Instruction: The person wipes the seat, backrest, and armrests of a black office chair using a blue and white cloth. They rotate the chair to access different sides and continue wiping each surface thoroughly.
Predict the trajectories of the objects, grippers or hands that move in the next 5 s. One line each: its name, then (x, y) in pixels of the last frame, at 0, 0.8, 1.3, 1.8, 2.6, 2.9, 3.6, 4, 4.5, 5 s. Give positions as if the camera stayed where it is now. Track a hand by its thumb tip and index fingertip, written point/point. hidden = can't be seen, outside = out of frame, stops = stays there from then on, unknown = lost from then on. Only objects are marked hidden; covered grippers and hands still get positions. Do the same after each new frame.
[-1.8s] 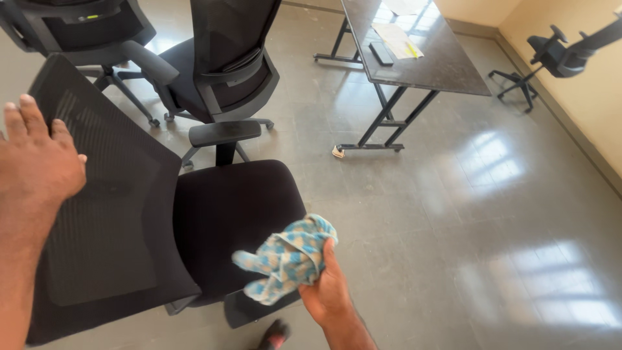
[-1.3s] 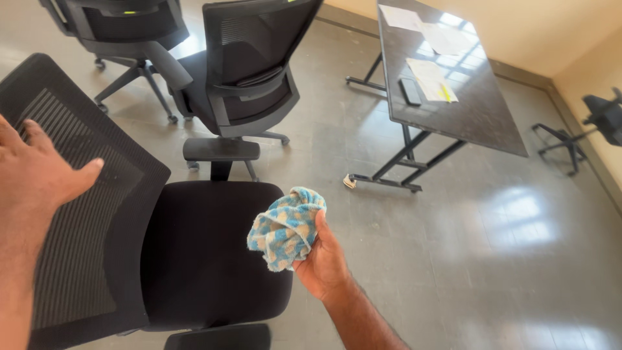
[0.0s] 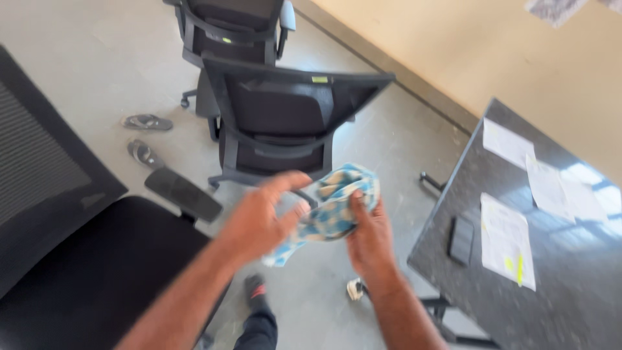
blue and white checkered cloth: (332, 206) (337, 95) (321, 105) (344, 87) (344, 118) (309, 111) (272, 84) (252, 121) outside (214, 53)
black mesh-back office chair: (277, 131) (272, 122) (272, 122) (270, 122) (270, 122) (269, 118) (258, 114) (256, 117) (251, 119) (260, 114)
left hand: (302, 208)/(305, 183) (262, 98)/(232, 93) (250, 80)/(228, 86) (204, 67)/(201, 72) (191, 37)/(164, 39) (227, 68)/(194, 53) (203, 38)/(181, 36) (198, 30)/(177, 29) (185, 26)/(181, 42) (176, 23)/(191, 38)
right hand: (358, 191)/(352, 178) (317, 71)/(325, 69) (330, 93)/(336, 88) (287, 76)/(288, 69) (342, 101)/(332, 97) (307, 108)/(292, 92) (233, 70)/(226, 52) (249, 119)/(239, 117) outside (228, 63)/(213, 55)

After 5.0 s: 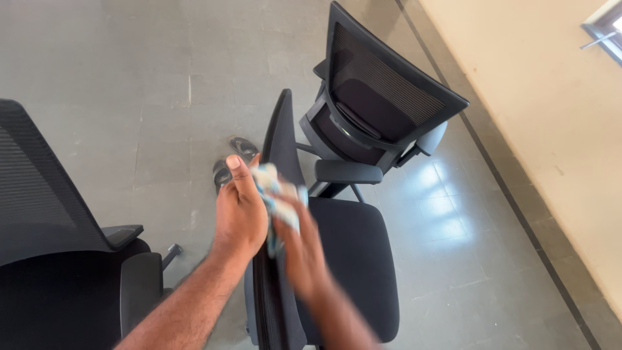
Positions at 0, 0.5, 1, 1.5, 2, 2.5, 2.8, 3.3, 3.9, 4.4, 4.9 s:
blue and white checkered cloth: (277, 199) (284, 341) outside outside outside outside (296, 330) (267, 245) (268, 236) (280, 233) (281, 265)
black mesh-back office chair: (316, 258) (315, 272) (323, 276) (320, 273) (315, 276) (319, 273) (316, 269) (312, 281) (319, 288) (313, 293) (322, 304)
left hand: (237, 160)/(270, 163) (270, 184)/(255, 153) (275, 177)/(266, 149) (273, 173)/(267, 143) (273, 164)/(267, 133) (281, 167)/(275, 138) (270, 162)/(258, 137) (247, 169)/(236, 148) (235, 182)/(241, 170) (262, 206)/(240, 175) (267, 200)/(250, 170)
right hand: (284, 222)/(274, 200) (278, 327)/(276, 292) outside/(397, 339) outside/(396, 346) outside outside (307, 307)/(302, 297) (267, 230)/(268, 205) (273, 238)/(270, 211) (275, 235)/(273, 216) (278, 264)/(276, 235)

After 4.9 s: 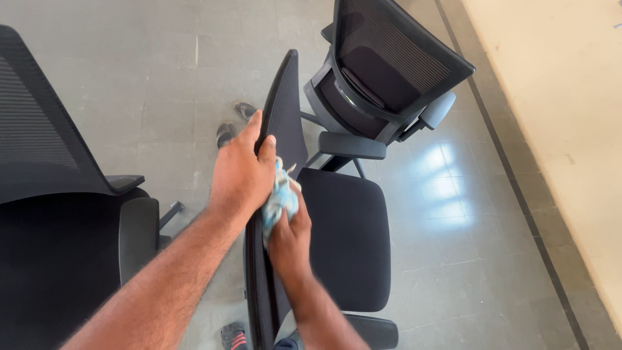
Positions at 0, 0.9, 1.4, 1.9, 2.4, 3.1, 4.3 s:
blue and white checkered cloth: (280, 199) (272, 71) (276, 134) (296, 298) (329, 312) (393, 264) (372, 196)
black mesh-back office chair: (313, 233) (302, 221) (308, 230) (307, 230) (293, 213) (294, 207) (269, 187)
left hand: (270, 140)/(257, 115) (272, 149)/(254, 118) (258, 122)/(272, 134) (273, 130)/(259, 101) (261, 103)/(252, 71) (317, 298)/(298, 293) (218, 255)/(172, 245)
right hand: (278, 198)/(277, 175) (264, 39)/(273, 25) (280, 148)/(281, 135) (297, 291)/(300, 264) (345, 304)/(343, 277) (397, 253)/(394, 243) (375, 201)/(370, 183)

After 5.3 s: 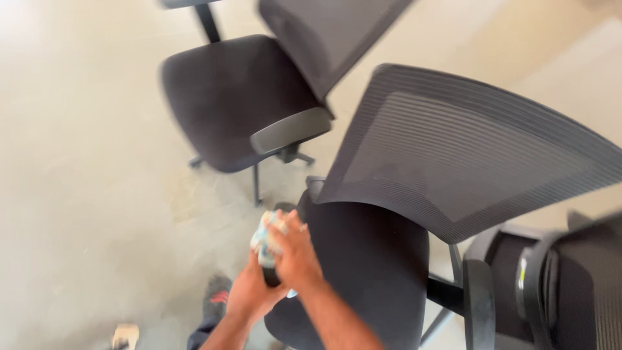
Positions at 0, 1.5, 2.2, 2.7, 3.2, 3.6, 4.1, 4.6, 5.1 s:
blue and white checkered cloth: (270, 237) outside (144, 345) (141, 340) (142, 339) (142, 339) (141, 341) (143, 342) outside
black mesh-back office chair: (379, 228) (267, 248) (252, 243) (252, 243) (252, 243) (252, 243) (252, 243) (252, 243) (263, 248)
left hand: (291, 284)/(257, 244) outside outside outside outside outside outside outside outside/(122, 343)
right hand: (268, 245)/(261, 214) outside/(118, 340) outside/(112, 326) outside/(108, 320) (143, 349)/(114, 315) (143, 349)/(115, 317) outside/(114, 319) outside/(115, 320) outside

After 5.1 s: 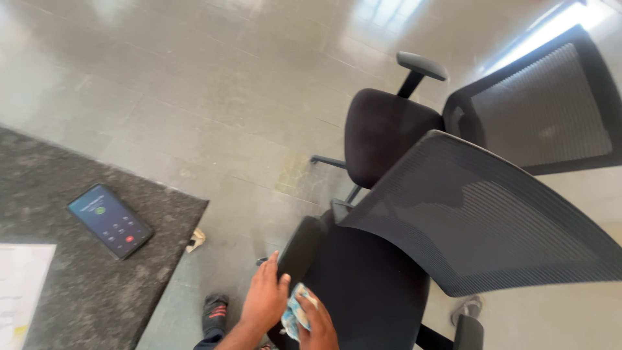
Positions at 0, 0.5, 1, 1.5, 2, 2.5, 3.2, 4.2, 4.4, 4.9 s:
blue and white checkered cloth: (297, 309) (496, 197) (402, 169) (406, 169) (424, 143) (337, 182) (365, 188) (384, 161) (341, 186) (334, 207)
black mesh-back office chair: (384, 253) (382, 258) (367, 255) (357, 240) (361, 232) (348, 260) (357, 255) (360, 247) (356, 256) (359, 259)
left hand: (291, 269)/(276, 240) (304, 307)/(273, 255) (334, 240)/(287, 206) (321, 212)/(297, 213) (319, 214)/(304, 212) (319, 219)/(304, 213) (322, 228)/(310, 224) (321, 219)/(307, 216) (316, 223)/(303, 211) (311, 229)/(312, 209)
right hand: (294, 310)/(295, 275) (507, 192)/(530, 172) (408, 146)/(420, 137) (419, 133)/(427, 123) (430, 121)/(436, 117) (337, 182)/(340, 169) (370, 163)/(375, 152) (387, 145)/(390, 135) (333, 191)/(340, 171) (337, 206)/(333, 187)

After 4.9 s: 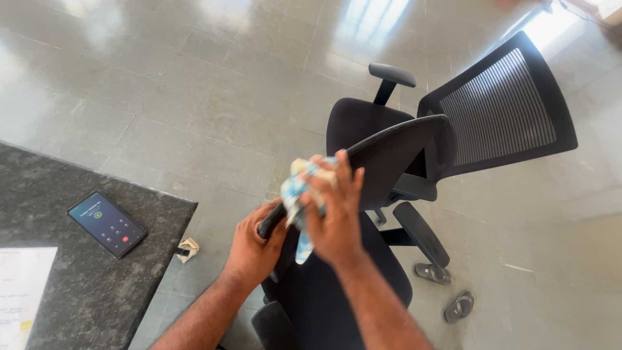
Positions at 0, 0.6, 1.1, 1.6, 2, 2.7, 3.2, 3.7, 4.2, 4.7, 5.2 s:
blue and white checkered cloth: (303, 194) (267, 219) (348, 177) (363, 149) (318, 260) (332, 224) (320, 283) (318, 269) (348, 247) (351, 291) outside
black mesh-back office chair: (335, 248) (348, 246) (326, 259) (325, 249) (356, 262) (374, 264) (373, 282) (370, 294) (384, 295) (381, 304) (372, 304)
left hand: (287, 218)/(287, 200) (279, 223)/(286, 204) (287, 260)/(281, 221) (308, 246)/(305, 217) (313, 245)/(309, 206) (317, 281)/(306, 234) (313, 278)/(305, 237) (316, 283)/(309, 242) (325, 300)/(323, 261) (318, 244)/(313, 217) (323, 184)/(330, 172)
right hand: (305, 193)/(302, 177) (262, 228)/(264, 214) (350, 146)/(357, 139) (363, 137)/(369, 124) (308, 265)/(317, 236) (329, 207)/(330, 192) (331, 289)/(323, 256) (319, 267)/(316, 246) (342, 247)/(347, 216) (331, 307)/(346, 261) outside

